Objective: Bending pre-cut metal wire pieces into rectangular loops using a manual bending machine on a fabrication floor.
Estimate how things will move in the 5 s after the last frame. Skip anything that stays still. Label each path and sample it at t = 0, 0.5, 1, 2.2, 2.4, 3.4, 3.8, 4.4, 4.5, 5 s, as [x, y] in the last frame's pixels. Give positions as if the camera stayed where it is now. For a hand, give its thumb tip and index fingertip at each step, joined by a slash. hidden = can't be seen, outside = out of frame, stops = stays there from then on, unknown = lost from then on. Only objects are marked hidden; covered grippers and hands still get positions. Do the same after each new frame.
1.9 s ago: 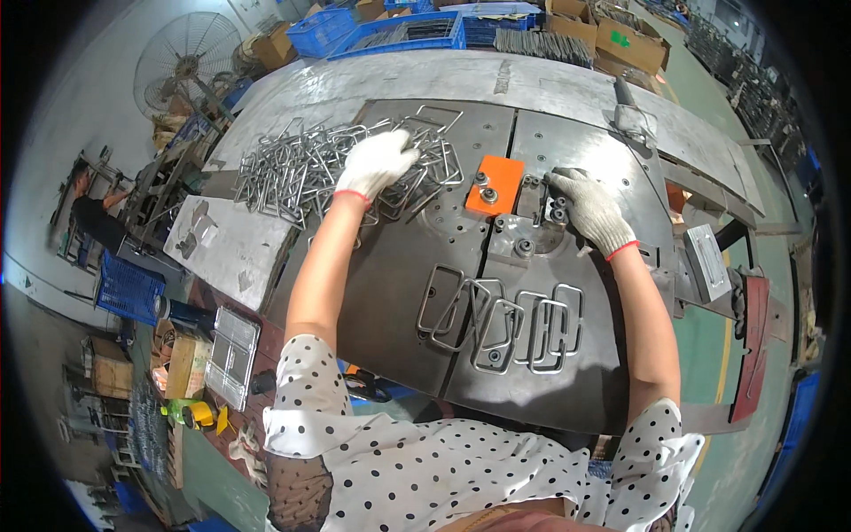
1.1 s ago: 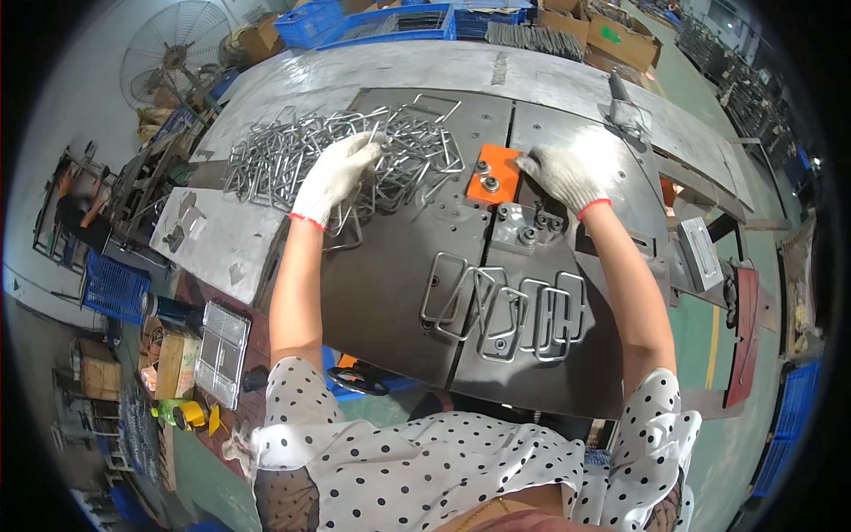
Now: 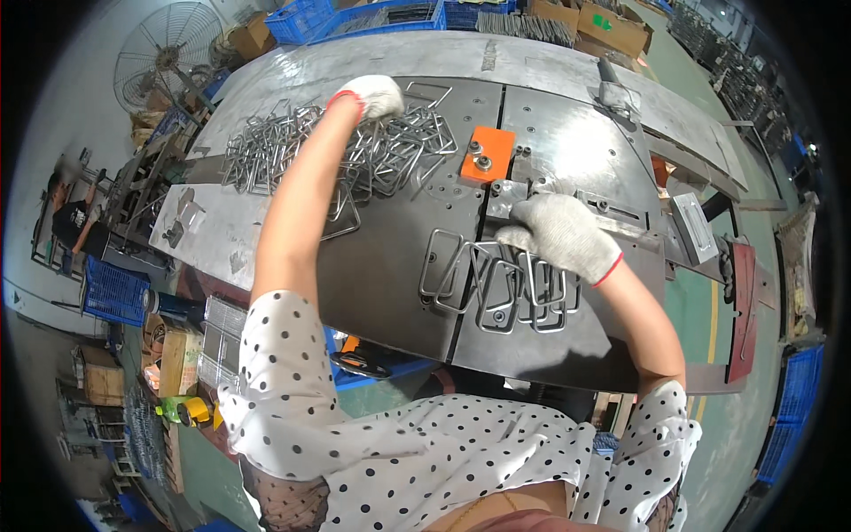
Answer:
bent steel wire loop: [547, 278] [547, 296] stops
bent steel wire loop: hidden [423, 98] [531, 174] [521, 156] [520, 153] [525, 169] stops
left hand: [395, 112]/[391, 108] [425, 91]/[425, 84] [523, 184]/[539, 161] [478, 116]/[494, 119] [476, 115]/[492, 119] [528, 122]/[543, 129] [530, 134]/[545, 141] stops
right hand: [501, 238]/[525, 227] [515, 194]/[516, 173] [526, 129]/[515, 125] [544, 152]/[539, 136] [534, 140]/[529, 128] [549, 166]/[538, 154] stops

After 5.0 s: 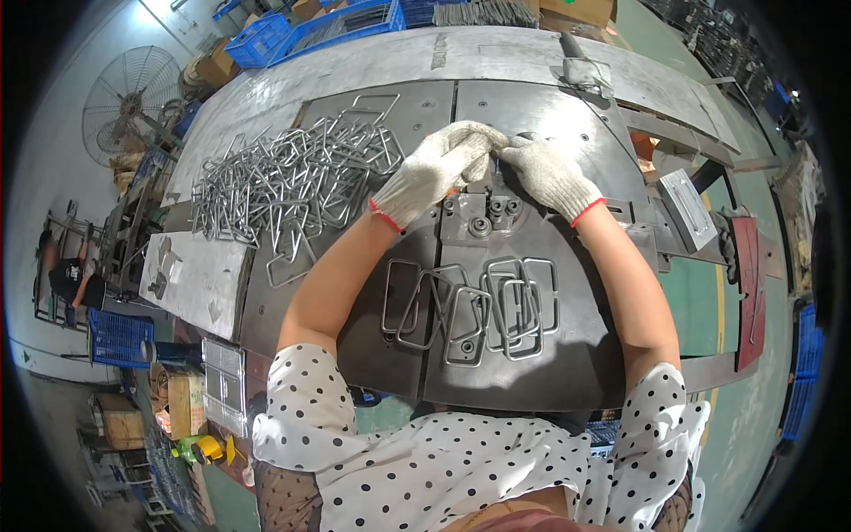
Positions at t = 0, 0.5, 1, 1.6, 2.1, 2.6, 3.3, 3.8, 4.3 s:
left hand: [483, 141]/[501, 144] [483, 142]/[503, 144] [485, 143]/[503, 146] [486, 144]/[505, 146] [461, 105]/[475, 97] [375, 164]/[373, 147] [371, 142]/[367, 143] [330, 136]/[329, 133] [341, 201]/[351, 190]

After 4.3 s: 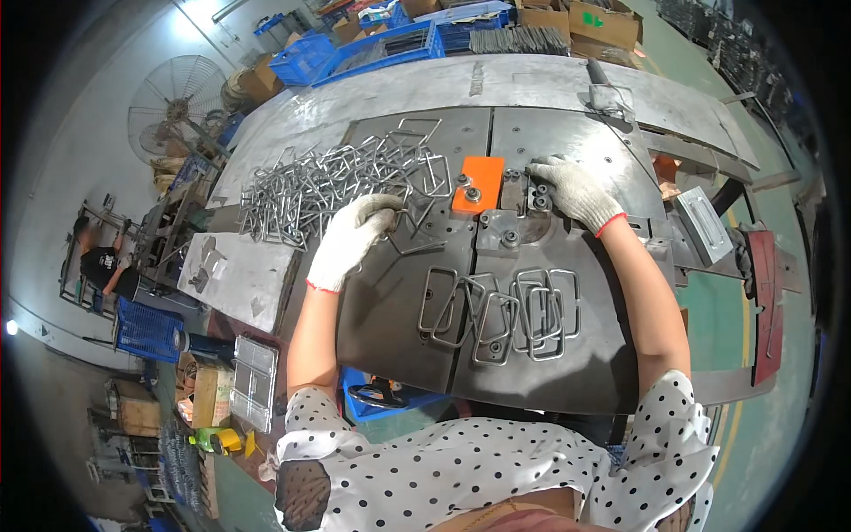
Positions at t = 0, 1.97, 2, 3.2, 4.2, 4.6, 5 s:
bent steel wire loop: [524, 192] [488, 304] stops
bent steel wire loop: [412, 234] [421, 209] [435, 187] [526, 183] [520, 192] stops
left hand: [388, 211]/[397, 203] [398, 205]/[414, 194] [391, 202]/[408, 190] [403, 211]/[420, 205] [506, 147]/[519, 149] [515, 164]/[528, 166] [516, 164]/[530, 164]
right hand: [555, 186]/[535, 170] [446, 199]/[436, 173] [462, 180]/[452, 157] [537, 164]/[528, 150] [546, 182]/[530, 172] stops

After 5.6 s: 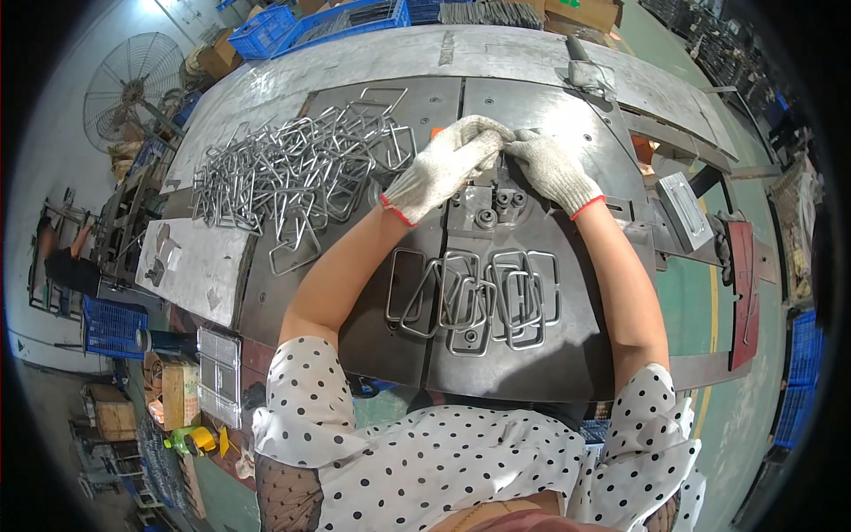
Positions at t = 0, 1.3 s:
left hand: [495, 139]/[508, 139] [472, 109]/[488, 108]

